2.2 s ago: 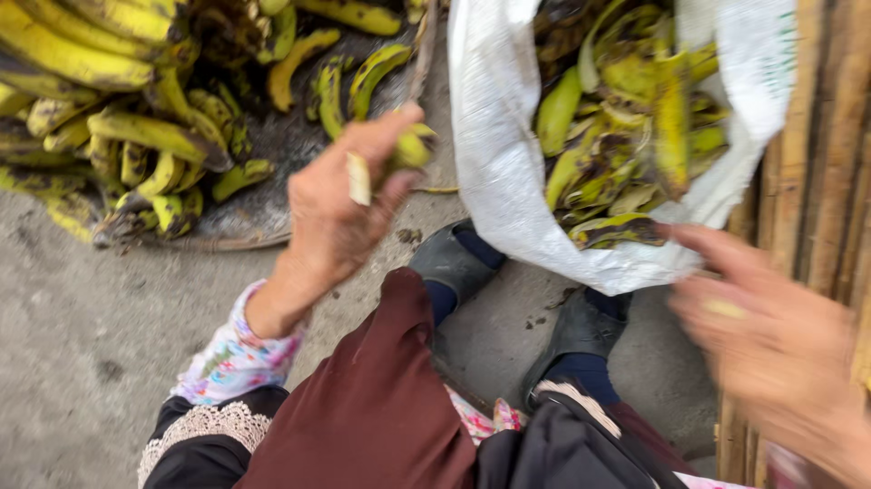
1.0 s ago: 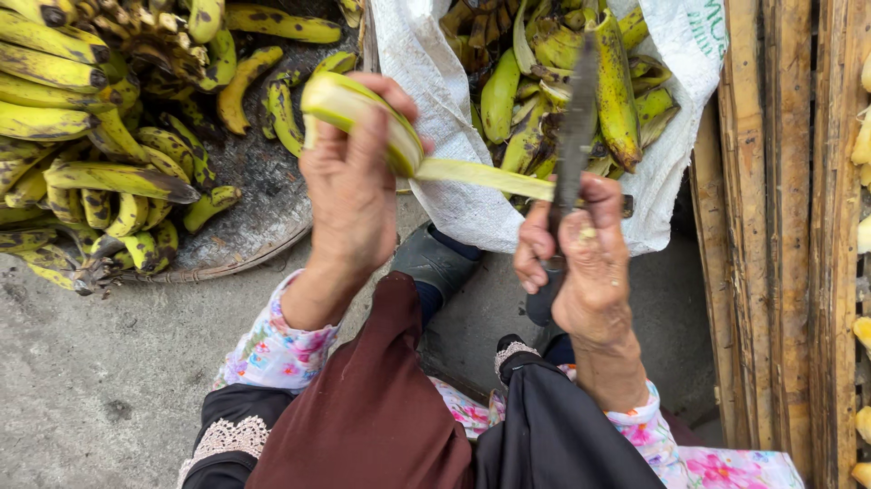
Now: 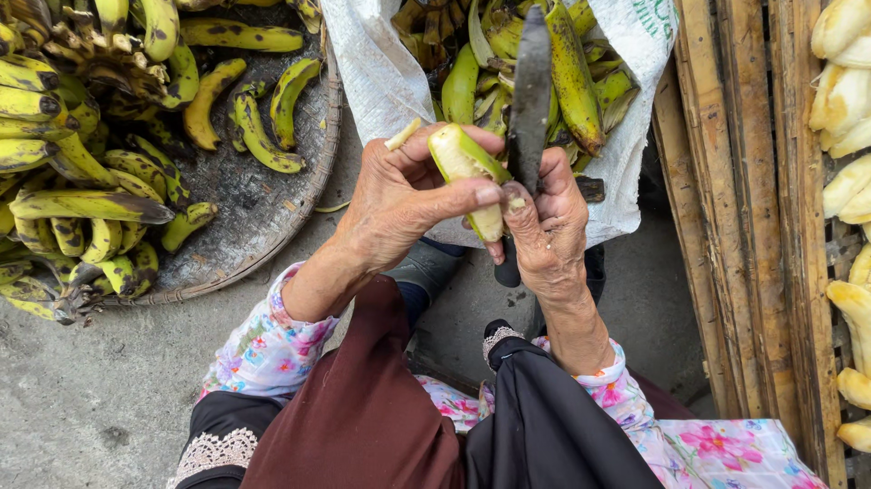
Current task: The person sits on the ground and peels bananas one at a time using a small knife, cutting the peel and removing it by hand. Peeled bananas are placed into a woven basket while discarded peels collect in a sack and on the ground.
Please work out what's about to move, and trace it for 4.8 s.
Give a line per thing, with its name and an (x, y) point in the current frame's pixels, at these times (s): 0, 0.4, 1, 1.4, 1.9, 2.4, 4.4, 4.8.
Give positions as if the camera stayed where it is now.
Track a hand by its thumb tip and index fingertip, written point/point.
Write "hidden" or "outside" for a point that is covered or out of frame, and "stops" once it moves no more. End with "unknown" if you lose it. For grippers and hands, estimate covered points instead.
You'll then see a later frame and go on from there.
small knife with dark handle: (528, 122) (594, 154) (504, 176) (460, 220) (425, 207) (412, 161) hidden hidden
green-yellow banana: (471, 177) (473, 186) (402, 134) (399, 140) (434, 186) (442, 208) hidden hidden
long banana with blackened end: (93, 205) (93, 205) (93, 205) (93, 205) (93, 205) (93, 205) (189, 167) (163, 166)
left hand: (487, 189)/(492, 146) (494, 201)/(472, 117) (334, 76)/(377, 51) (339, 81)/(376, 60) (391, 119)/(427, 112) (381, 138)/(432, 157) (185, 156)/(196, 140) (188, 178)/(196, 151)
right hand: (511, 193)/(513, 178) (516, 198)/(558, 184) (539, 226)/(531, 185) (494, 249)/(487, 216) (474, 241)/(489, 215) (468, 215)/(484, 187) unknown

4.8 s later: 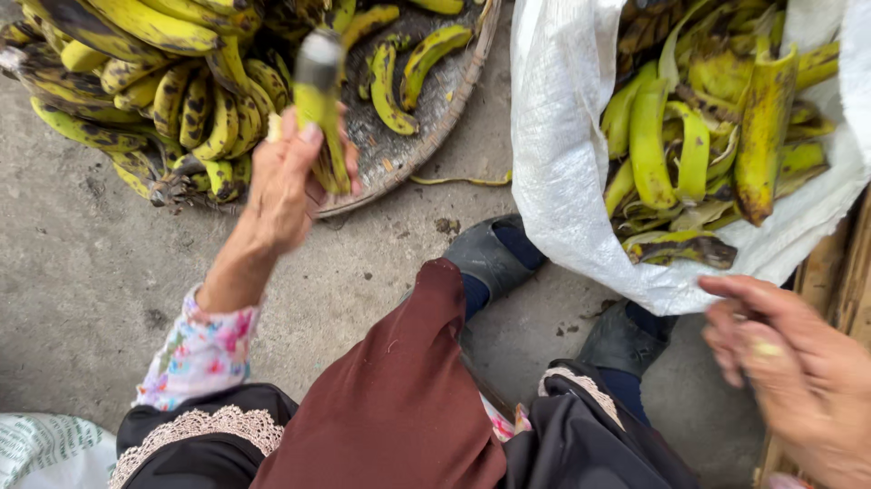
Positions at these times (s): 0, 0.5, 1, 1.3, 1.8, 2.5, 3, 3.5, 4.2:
small knife with dark handle: hidden (551, 246) (572, 220) (591, 217) (851, 197) (734, 192) (848, 198) (720, 168) (559, 224)
long banana with blackened end: (318, 109) (651, 196) (667, 240) (622, 256) (541, 95) (701, 215) (690, 206) (697, 179) (728, 190)
left hand: (330, 126)/(341, 102) (546, 239)/(557, 211) (572, 273)/(571, 219) (571, 301)/(569, 224) (451, 94)/(476, 51) (583, 198)/(606, 161) (601, 231)/(620, 144) (539, 94)/(572, 108) (546, 110)/(571, 131)
right hand: (736, 332)/(714, 284) (587, 302)/(643, 206) (599, 284)/(603, 217) (619, 279)/(593, 228) (808, 254)/(731, 229) (636, 225)/(625, 216) (711, 221)/(702, 216) (708, 245)/(721, 193) (583, 278)/(595, 244)

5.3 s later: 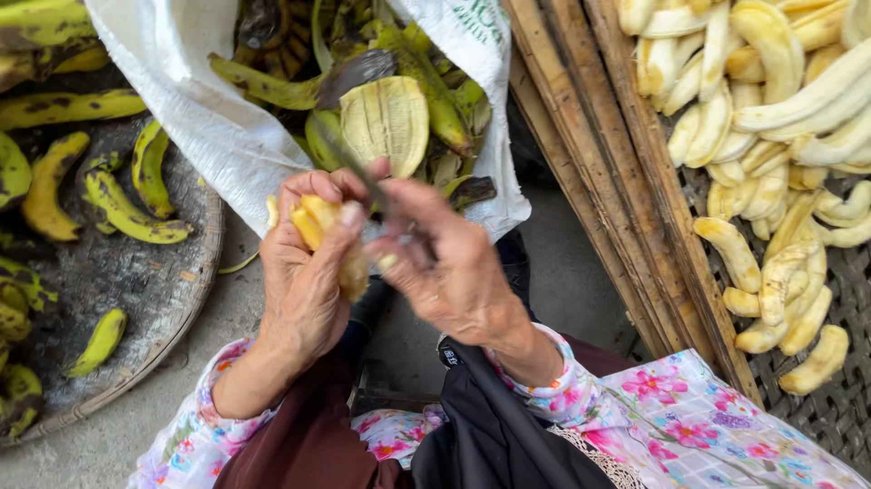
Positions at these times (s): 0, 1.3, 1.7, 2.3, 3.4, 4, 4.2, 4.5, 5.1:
small knife with dark handle: (374, 190) hidden (432, 179) (301, 238) (551, 74) (395, 138) (401, 144) (397, 145) (445, 140)
small green-yellow banana: (99, 342) (89, 334) (67, 304) (254, 218) (328, 249) (358, 190) (366, 189) (370, 195) (391, 187)
left hand: (351, 216)/(334, 191) (129, 318)/(64, 299) (101, 288)/(51, 276) (238, 207)/(233, 195) (342, 273)/(347, 181) (337, 206)/(337, 149) (342, 202)/(343, 152) (341, 195)/(333, 148) (408, 217)/(360, 171)

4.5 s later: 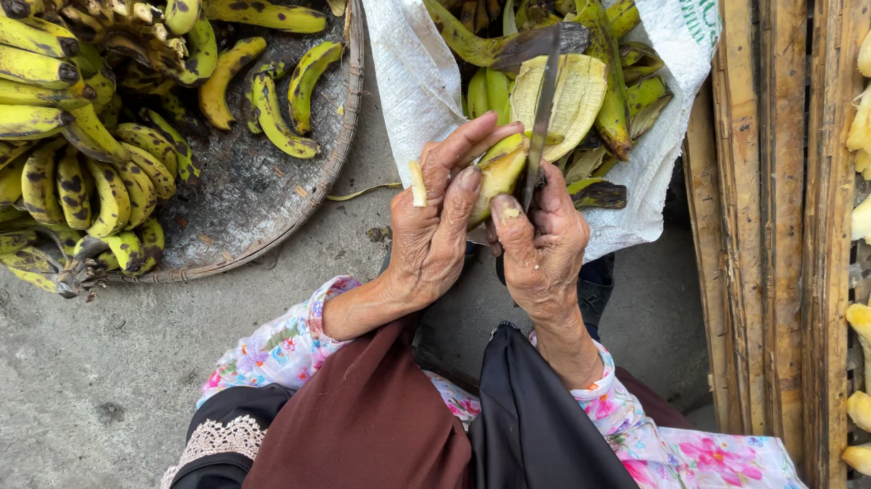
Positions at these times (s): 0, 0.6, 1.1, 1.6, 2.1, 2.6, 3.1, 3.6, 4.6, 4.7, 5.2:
small knife with dark handle: (540, 136) (591, 146) (604, 175) (645, 99) (448, 220) (427, 220) (429, 185) (420, 141) hidden hidden (690, 252)
small green-yellow banana: (498, 177) (519, 176) (511, 187) (419, 142) (419, 149) (441, 186) (458, 211) (452, 202) hidden hidden hidden
left hand: (474, 168)/(483, 120) (529, 210)/(497, 150) (517, 208)/(500, 153) (373, 77)/(418, 64) (378, 87)/(408, 67) (410, 115)/(437, 119) (431, 140)/(461, 145) (382, 128)/(455, 151) (218, 84)/(201, 56) (182, 64)/(152, 48) (292, 93)/(246, 23)
right hand: (502, 201)/(513, 161) (534, 194)/(562, 167) (533, 205)/(562, 181) (643, 183)/(673, 124) (491, 260)/(485, 221) (472, 254)/(487, 219) (475, 234)/(493, 201) (478, 218)/(494, 173) (756, 294)/(754, 288) (754, 325)/(752, 328) (747, 200)/(731, 187)

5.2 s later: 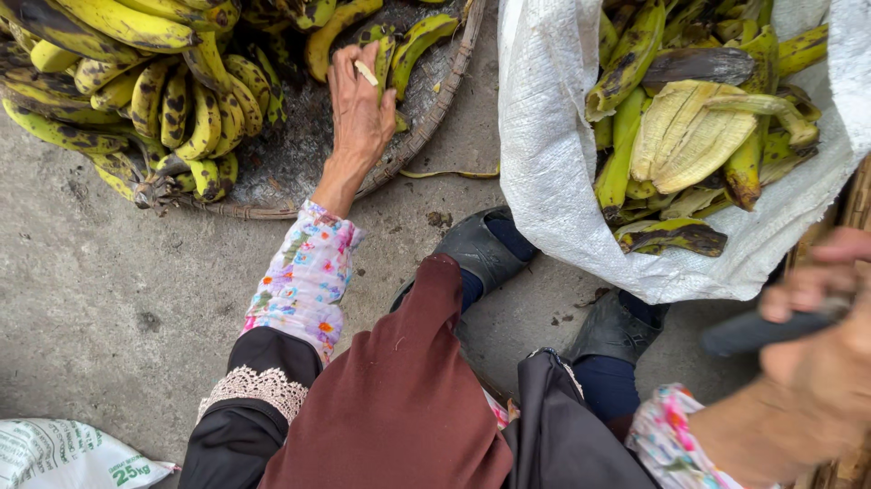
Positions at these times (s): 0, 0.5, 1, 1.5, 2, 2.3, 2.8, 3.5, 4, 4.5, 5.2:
small knife with dark handle: (776, 326) (646, 180) (577, 193) (610, 171) (770, 208) (769, 162) (645, 197) (634, 206) (551, 204) (643, 188) (719, 199)
curved spotted banana: (384, 75) (382, 93) (587, 187) (575, 204) (514, 157) (542, 155) (541, 141) (607, 113) (540, 50) (611, 167) (616, 201)
left hand: (404, 67)/outside (390, 99)/(391, 44) (574, 211)/(600, 160) (589, 248)/(595, 181) (586, 184)/(581, 132) (594, 175)/(578, 137) (550, 84)/(580, 45) (612, 154)/(624, 73) (469, 31)/outside (593, 134)/(628, 99) (619, 164)/(669, 157)
right hand: (866, 289)/(844, 269) (643, 248)/(636, 189) (595, 252)/(666, 174) (622, 250)/(633, 199) (720, 279)/(724, 229) (692, 217)/(775, 162) (644, 263)/(659, 212) (655, 273)/(672, 226) (589, 258)/(600, 207) (634, 230)/(646, 200) (632, 245)/(650, 216)

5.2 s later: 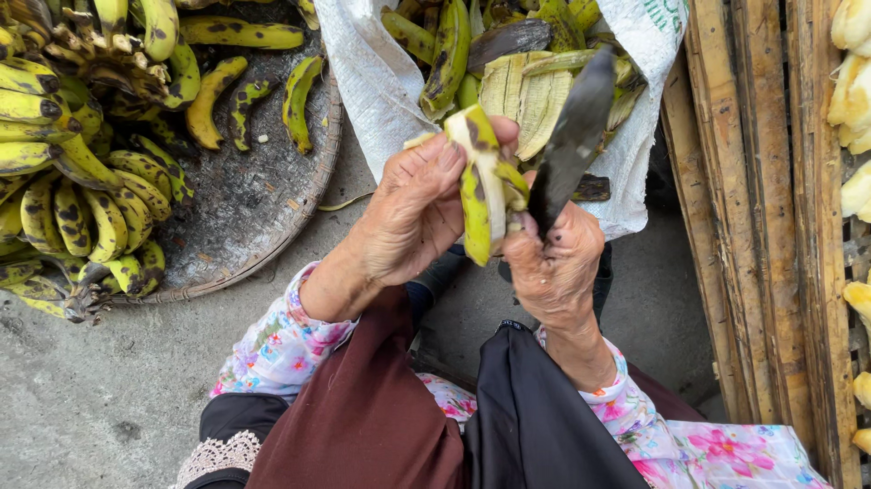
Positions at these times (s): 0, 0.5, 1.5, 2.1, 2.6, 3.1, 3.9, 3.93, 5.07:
small knife with dark handle: (569, 149) (583, 138) (526, 153) (621, 120) (659, 104) (576, 109) (447, 214) (450, 217) (405, 203)
curved spotted banana: (480, 179) (491, 160) (479, 159) (467, 183) (433, 160) (392, 115) (353, 136) (352, 136) (414, 201)
left hand: (452, 148)/(505, 128) (503, 212)/(482, 116) (483, 190)/(471, 117) (468, 185)/(461, 112) (418, 137)/(404, 93) (326, 50)/(361, 15) (245, 68)/(306, 55) (244, 68)/(306, 57) (348, 118)/(392, 132)
right hand: (513, 213)/(522, 182) (534, 202)/(526, 169) (472, 240)/(518, 168) (522, 200)/(533, 179) (523, 169)/(545, 150) (581, 163)/(581, 104) (493, 254)/(482, 220) (492, 255)/(482, 221) (455, 238)/(465, 216)

